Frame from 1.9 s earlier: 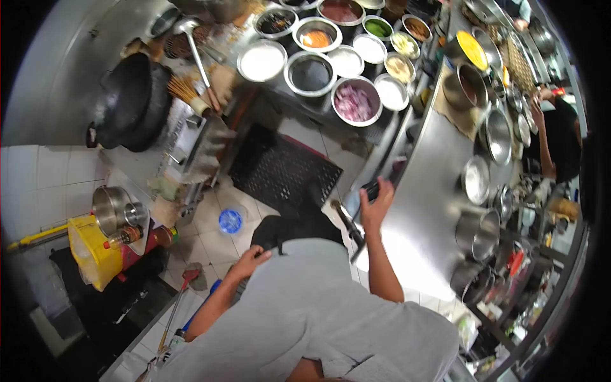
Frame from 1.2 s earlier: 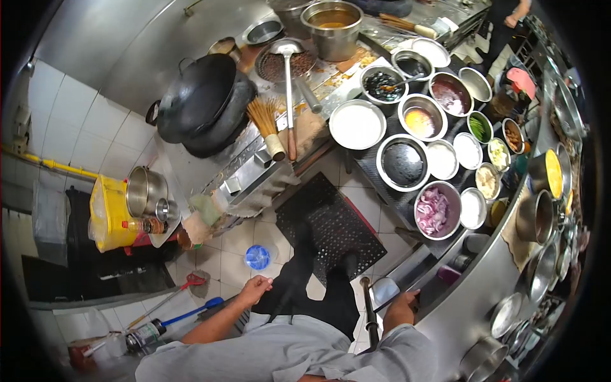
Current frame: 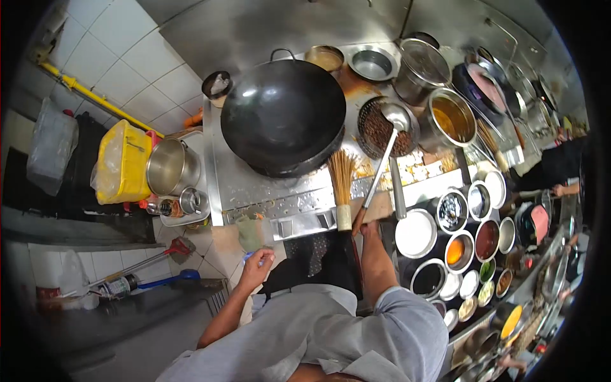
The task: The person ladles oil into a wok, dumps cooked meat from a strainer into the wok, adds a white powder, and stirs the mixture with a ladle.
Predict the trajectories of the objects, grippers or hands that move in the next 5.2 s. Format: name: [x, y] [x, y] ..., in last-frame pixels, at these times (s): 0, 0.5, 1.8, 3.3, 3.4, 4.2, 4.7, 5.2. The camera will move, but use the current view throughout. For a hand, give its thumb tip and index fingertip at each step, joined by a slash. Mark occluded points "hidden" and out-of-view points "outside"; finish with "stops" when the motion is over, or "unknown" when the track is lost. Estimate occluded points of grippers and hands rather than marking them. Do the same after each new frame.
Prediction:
long steel ladle with wooden grip: [384, 162] [384, 162] [384, 162] [436, 153] [448, 161] [459, 159] [465, 165] [352, 163]
left hand: [273, 257]/[271, 254] [282, 216]/[279, 208] [295, 169]/[286, 171] [304, 168]/[294, 174] [304, 168]/[294, 174] [301, 169]/[294, 174] stops
right hand: [371, 206]/[366, 203] [374, 208]/[370, 206] [374, 211]/[370, 210] [389, 229]/[394, 219] [416, 225]/[432, 208] [460, 188]/[460, 190] [478, 198]/[479, 212] [372, 220]/[360, 200]

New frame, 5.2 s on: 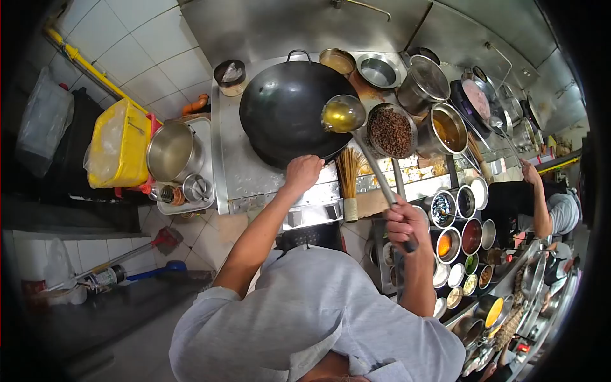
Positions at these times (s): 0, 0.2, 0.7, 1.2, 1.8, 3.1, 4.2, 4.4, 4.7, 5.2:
long steel ladle with wooden grip: [370, 160] [348, 160] [381, 149] [465, 164] [458, 164] [325, 128] [421, 128] [435, 131] [436, 131] [353, 123]
perforated steel strainer with handle: [391, 134] [391, 134] [391, 134] [391, 134] [391, 134] [391, 134] [393, 138] [398, 142] [392, 123] [299, 108]
left hand: [322, 161]/[314, 168] [321, 161]/[313, 167] [322, 161]/[315, 167] [324, 162]/[316, 166] [323, 161]/[316, 165] [316, 187]/[311, 164] [392, 183]/[389, 185] [389, 192]/[383, 194] [378, 188]/[375, 188] [292, 167]/[288, 171]
right hand: [398, 206]/[387, 190] [363, 211]/[364, 186] [392, 203]/[394, 180] [456, 203]/[465, 185] [463, 184]/[464, 185] [331, 172]/[336, 145] [422, 196]/[431, 171] [430, 199]/[441, 173] [431, 204]/[442, 176] [361, 182]/[368, 155]

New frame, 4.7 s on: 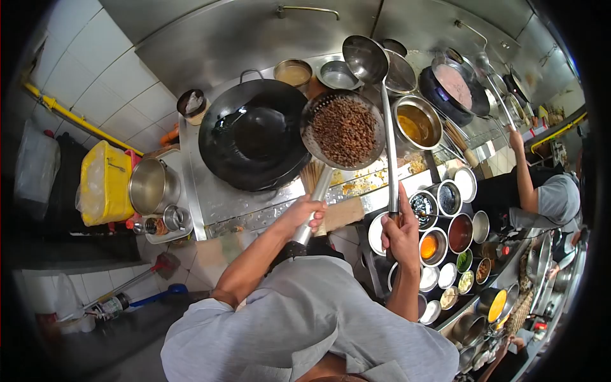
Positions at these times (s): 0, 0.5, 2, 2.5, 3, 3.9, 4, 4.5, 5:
long steel ladle with wooden grip: [390, 134] [297, 141] [270, 147] [294, 151] [372, 158] [350, 86] [350, 89] [372, 94] [350, 85]
perforated steel strainer with handle: [343, 132] [246, 133] [219, 101] [246, 102] [355, 137] [355, 170] [356, 170] [359, 164] [357, 161]
left hand: [327, 206]/[325, 206] [241, 195]/[237, 200] [217, 175]/[211, 174] [243, 182]/[240, 181] [344, 188]/[343, 192] [335, 221]/[334, 228] [335, 221]/[335, 227] [339, 214]/[338, 218] [338, 209]/[337, 214]
right hand: [384, 220]/[397, 185] [308, 203]/[315, 172] [302, 214]/[298, 184] [317, 226]/[320, 198] [361, 229]/[365, 209] [352, 100]/[353, 102] [355, 98]/[360, 100] [388, 117]/[385, 114] [353, 95]/[356, 96]

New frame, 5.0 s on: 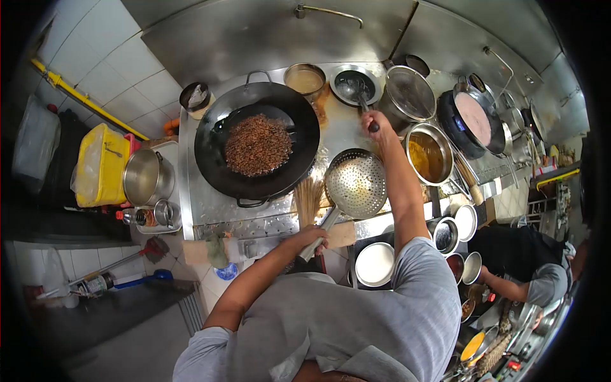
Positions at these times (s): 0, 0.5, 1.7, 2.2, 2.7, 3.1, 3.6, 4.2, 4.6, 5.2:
long steel ladle with wooden grip: [363, 103] [366, 91] [382, 121] [369, 152] [276, 182] [270, 165] [274, 162] [284, 187] [280, 166] [274, 182]
perforated steel strainer with handle: [357, 186] [352, 167] stops
left hand: [328, 235]/[327, 239] [336, 221]/[336, 226] [316, 238]/[314, 227] [265, 205]/[257, 204] [269, 204]/[261, 204] [268, 204]/[261, 205] stops
right hand: [364, 114]/[367, 116] [375, 107]/[372, 108] [397, 148]/[390, 143] [360, 227]/[375, 199] [290, 253]/[297, 225] [278, 214]/[285, 194] [289, 217]/[288, 189] [300, 254]/[307, 230] [290, 222]/[296, 196] [296, 250]/[295, 222]

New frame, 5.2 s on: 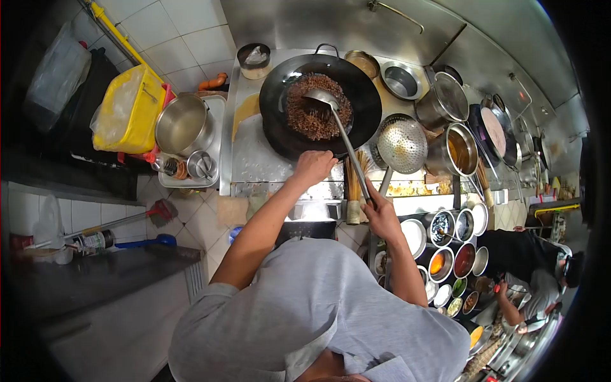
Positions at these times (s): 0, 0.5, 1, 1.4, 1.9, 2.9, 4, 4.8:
long steel ladle with wooden grip: [346, 141] [335, 140] [334, 125] [335, 145] [335, 145] [335, 145] [354, 114] [350, 148]
right hand: [365, 205]/[369, 178] [357, 182]/[353, 169] [351, 178]/[354, 151] [367, 232]/[358, 240] [371, 208]/[363, 205] [368, 210]/[364, 208] [364, 168]/[371, 148] [374, 210]/[377, 190]

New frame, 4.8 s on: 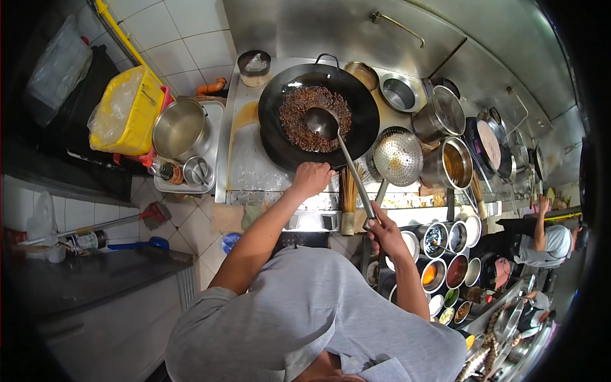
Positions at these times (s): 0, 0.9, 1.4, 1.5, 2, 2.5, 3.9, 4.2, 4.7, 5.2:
long steel ladle with wooden grip: [347, 160] [340, 135] [345, 164] [348, 161] [349, 131] [343, 158] [339, 172] stops
large black wok: [318, 116] [319, 117] [318, 115] [318, 115] [320, 116] [319, 116] [335, 133] [339, 141] [341, 140] [339, 135]
left hand: [333, 172]/[324, 173] [333, 172]/[323, 174] [332, 172]/[324, 174] [333, 172]/[324, 174] [333, 172]/[323, 174] [332, 172]/[323, 174] [334, 174]/[322, 172] [334, 171]/[321, 165] [331, 164]/[321, 157] [330, 167]/[319, 165]
right hand: [369, 223]/[373, 203] [357, 183]/[361, 161] [367, 223]/[370, 205] [368, 211]/[369, 197] [359, 186]/[367, 165] [366, 222]/[370, 197] [382, 290]/[377, 285] [368, 372]/[367, 367] outside outside/[375, 379]

